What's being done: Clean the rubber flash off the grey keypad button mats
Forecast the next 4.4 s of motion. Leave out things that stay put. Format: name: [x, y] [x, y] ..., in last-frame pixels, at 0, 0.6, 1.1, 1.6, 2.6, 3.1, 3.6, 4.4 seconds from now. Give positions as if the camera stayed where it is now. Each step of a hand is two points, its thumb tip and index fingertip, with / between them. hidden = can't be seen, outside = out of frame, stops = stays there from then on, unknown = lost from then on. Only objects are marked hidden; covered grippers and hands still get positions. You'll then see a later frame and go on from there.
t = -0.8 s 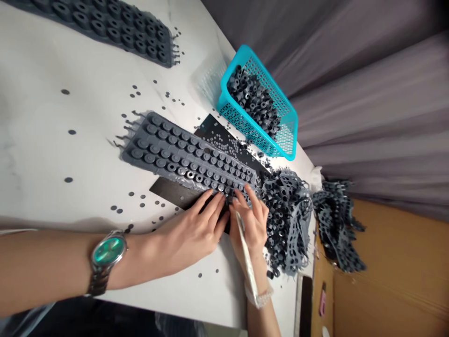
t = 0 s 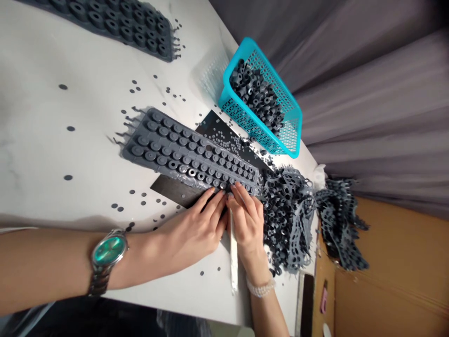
grey rubber keypad mat with small buttons: [192, 157] [192, 157] [194, 157] [199, 165] [214, 169] [219, 168] [218, 171] [208, 168]
long white-wrapped trimming tool: [234, 245] [250, 246] [233, 246] [259, 248] [269, 247] [250, 247] [278, 227] [257, 243]
left hand: [217, 230]/[226, 209] [215, 231]/[225, 212] [215, 235]/[221, 218] [218, 234]/[231, 214] [216, 239]/[229, 221] [210, 177]/[235, 164] [195, 176]/[219, 171] [169, 192]/[208, 172]
right hand: [232, 207]/[223, 197] [232, 202]/[228, 200] [227, 204]/[219, 195] [238, 198]/[234, 196] [247, 199]/[244, 193] [234, 200]/[230, 195] [268, 195]/[262, 189] [245, 197]/[244, 190]

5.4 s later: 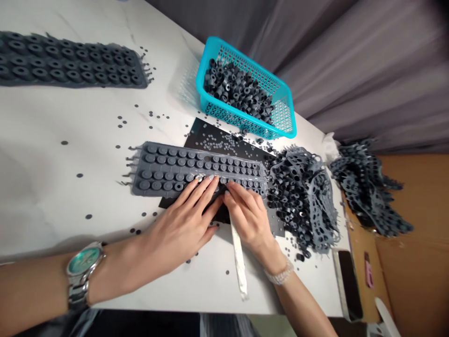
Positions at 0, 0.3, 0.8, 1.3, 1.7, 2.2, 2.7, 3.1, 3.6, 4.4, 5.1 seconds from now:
long white-wrapped trimming tool: [238, 251] [293, 223] [251, 251] [232, 253] [268, 238] [242, 249] [274, 238] [252, 247] [279, 218] [232, 247] [232, 257]
left hand: [217, 223]/[220, 195] [222, 226]/[224, 194] [212, 233]/[216, 207] [214, 232]/[215, 206] [218, 231]/[222, 203] [216, 231]/[218, 203] [218, 232]/[222, 204] [218, 232]/[220, 202] [219, 234]/[223, 204] [201, 234]/[206, 211] [207, 237]/[203, 212]
right hand: [233, 205]/[222, 197] [271, 183]/[267, 178] [225, 206]/[219, 202] [222, 208]/[213, 204] [245, 189]/[243, 192] [225, 205]/[216, 203] [245, 194]/[242, 192] [227, 203]/[221, 203] [261, 183]/[259, 182] [205, 202]/[198, 202] [206, 207]/[197, 205]

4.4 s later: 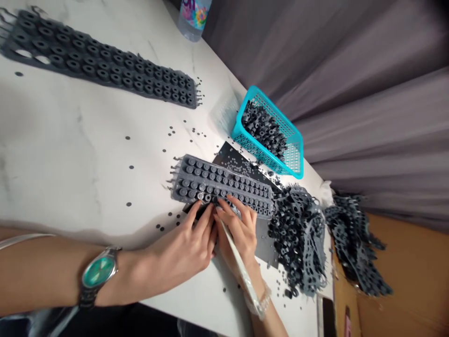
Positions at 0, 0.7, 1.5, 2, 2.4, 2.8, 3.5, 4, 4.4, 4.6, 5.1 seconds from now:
long white-wrapped trimming tool: [241, 265] [240, 274] [258, 263] [243, 264] [229, 268] [206, 268] [225, 265] [204, 269] [255, 253] [224, 263] [224, 261]
left hand: [206, 246]/[215, 224] [210, 250]/[213, 225] [213, 250]/[218, 220] [206, 248]/[207, 223] [199, 252]/[203, 222] [193, 250]/[203, 225] [193, 251]/[198, 228] [192, 250]/[197, 228] [197, 255]/[205, 222] [196, 254]/[201, 226] [195, 253]/[199, 228]
right hand: [220, 216]/[215, 215] [220, 221]/[214, 218] [244, 209]/[241, 202] [218, 213]/[212, 210] [208, 217]/[200, 212] [207, 216]/[197, 207] [201, 213]/[191, 209] [198, 216]/[188, 208] [225, 203]/[219, 196] [201, 214]/[194, 213] [203, 217]/[195, 211]

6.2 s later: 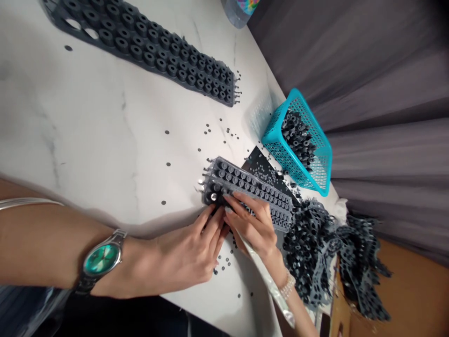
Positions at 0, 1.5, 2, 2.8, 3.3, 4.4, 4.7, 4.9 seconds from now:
grey rubber keypad mat with small buttons: [250, 195] [250, 194] [250, 193] [251, 193] [251, 194] [252, 198] [256, 193] [267, 191]
long white-wrapped trimming tool: [263, 271] [253, 271] [241, 271] [250, 267] [243, 275] [307, 270] [289, 237] [315, 237]
left hand: [216, 256]/[226, 229] [217, 255]/[221, 227] [215, 254]/[221, 225] [215, 255]/[221, 225] [214, 255]/[223, 224] [238, 169]/[241, 161] [244, 173]/[242, 168] [256, 169]/[253, 165]
right hand: [230, 219]/[224, 217] [225, 218]/[217, 214] [222, 214]/[212, 211] [224, 218]/[214, 211] [228, 209]/[219, 203] [290, 237]/[282, 235] [289, 220]/[279, 224] [315, 220]/[302, 221]

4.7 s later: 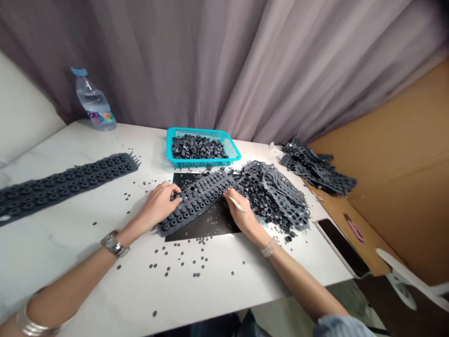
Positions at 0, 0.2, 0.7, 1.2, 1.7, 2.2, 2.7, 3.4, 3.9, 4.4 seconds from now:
grey rubber keypad mat with small buttons: [197, 199] [204, 192] [200, 191] [196, 192] [195, 191] stops
long white-wrapped trimming tool: [237, 204] [249, 189] [221, 236] [202, 248] [199, 250] [207, 237] [207, 247] [195, 255] [233, 212] [202, 231]
left hand: [180, 196]/[180, 193] [188, 186]/[188, 185] [164, 226]/[172, 215] [172, 235]/[173, 218] [173, 237]/[171, 220] [175, 239]/[174, 219] [176, 243]/[174, 219] [175, 241]/[173, 220] [173, 238]/[173, 219] [174, 234]/[174, 216]
right hand: [226, 195]/[228, 202] [238, 180]/[238, 187] [198, 216]/[193, 211] [183, 226]/[174, 223] [182, 225]/[176, 225] [190, 209]/[181, 207] [186, 225]/[179, 225] [179, 229]/[175, 228] [212, 191]/[207, 190] [181, 215]/[171, 215]

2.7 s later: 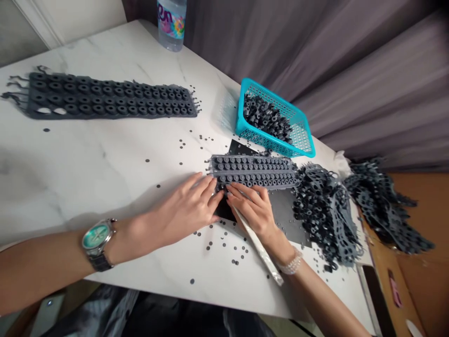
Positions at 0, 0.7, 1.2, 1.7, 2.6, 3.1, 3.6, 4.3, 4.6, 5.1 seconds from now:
long white-wrapped trimming tool: [257, 243] [242, 244] [301, 220] [258, 224] [271, 219] [246, 226] [259, 225] [277, 203] [264, 220] [250, 227]
left hand: [215, 215]/[218, 189] [216, 215]/[218, 191] [218, 212]/[220, 191] [217, 207]/[221, 188] [214, 206]/[221, 187] [214, 207]/[222, 187] [210, 207]/[221, 188] [208, 207]/[220, 189] [214, 210]/[225, 193] [220, 215]/[222, 191]
right hand: [233, 204]/[227, 201] [227, 207]/[221, 202] [275, 181]/[272, 178] [231, 191]/[224, 188] [241, 187]/[235, 186] [231, 194]/[220, 191] [232, 194]/[224, 191] [258, 173]/[251, 169] [239, 190]/[233, 189] [235, 195]/[224, 189]

